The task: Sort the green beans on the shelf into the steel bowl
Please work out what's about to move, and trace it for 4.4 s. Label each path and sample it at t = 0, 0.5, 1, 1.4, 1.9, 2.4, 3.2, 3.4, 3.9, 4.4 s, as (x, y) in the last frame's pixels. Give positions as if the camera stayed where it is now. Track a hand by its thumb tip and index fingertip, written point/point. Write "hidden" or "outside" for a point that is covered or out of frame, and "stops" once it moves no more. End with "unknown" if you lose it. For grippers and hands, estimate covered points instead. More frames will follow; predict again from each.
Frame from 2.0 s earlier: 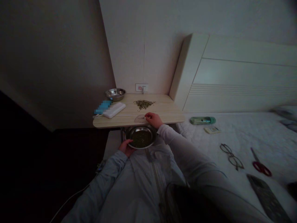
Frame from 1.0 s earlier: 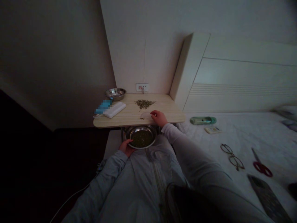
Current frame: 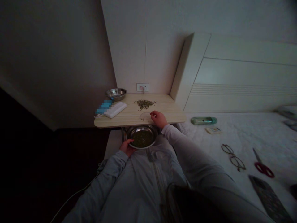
clear plastic scraper: (146, 116) (154, 118) (152, 119) (150, 118) (149, 118) (148, 118) (147, 118) (149, 118) (152, 117) (150, 120)
right hand: (152, 116)/(150, 115) (160, 117)/(158, 118) (158, 118)/(157, 120) (156, 117)/(154, 117) (155, 116)/(153, 117) (155, 116)/(153, 118) (153, 118)/(151, 118) (155, 116)/(153, 116) (158, 117)/(157, 117) (157, 119)/(155, 118)

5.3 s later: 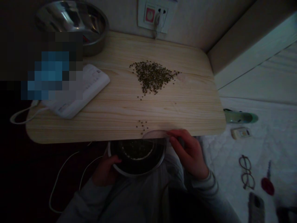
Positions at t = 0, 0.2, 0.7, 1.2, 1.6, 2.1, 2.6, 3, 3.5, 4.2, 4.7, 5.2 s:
steel bowl with mung beans: (136, 154) (139, 160) (139, 160) (138, 159) (139, 158) stops
clear plastic scraper: (155, 134) (158, 134) (156, 131) (160, 132) (154, 131) (162, 125) (159, 125) (160, 128) (157, 135) (158, 129) (153, 134) (158, 127)
left hand: (123, 159)/(123, 142) (122, 170)/(121, 149) (123, 170)/(123, 152) (123, 167)/(122, 147) stops
right hand: (172, 140)/(168, 134) (174, 141)/(170, 134) (171, 139)/(168, 132) (176, 138)/(173, 133) (169, 136)/(165, 131) (177, 131)/(173, 125) (173, 129)/(168, 123) (174, 131)/(170, 126) (173, 139)/(168, 133) (173, 135)/(169, 128) (168, 140)/(163, 134) (173, 133)/(169, 126)

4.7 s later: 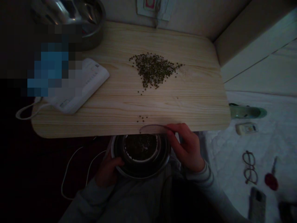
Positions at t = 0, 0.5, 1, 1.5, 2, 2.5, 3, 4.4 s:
clear plastic scraper: (154, 129) (159, 122) (159, 122) (153, 126) (167, 120) (160, 121) (159, 121) (155, 121)
right hand: (169, 136)/(164, 129) (174, 129)/(171, 122) (172, 131)/(169, 124) (166, 138)/(165, 131) (178, 133)/(179, 126) (174, 130)/(171, 123) (173, 129)/(170, 123) (170, 126)/(165, 120)

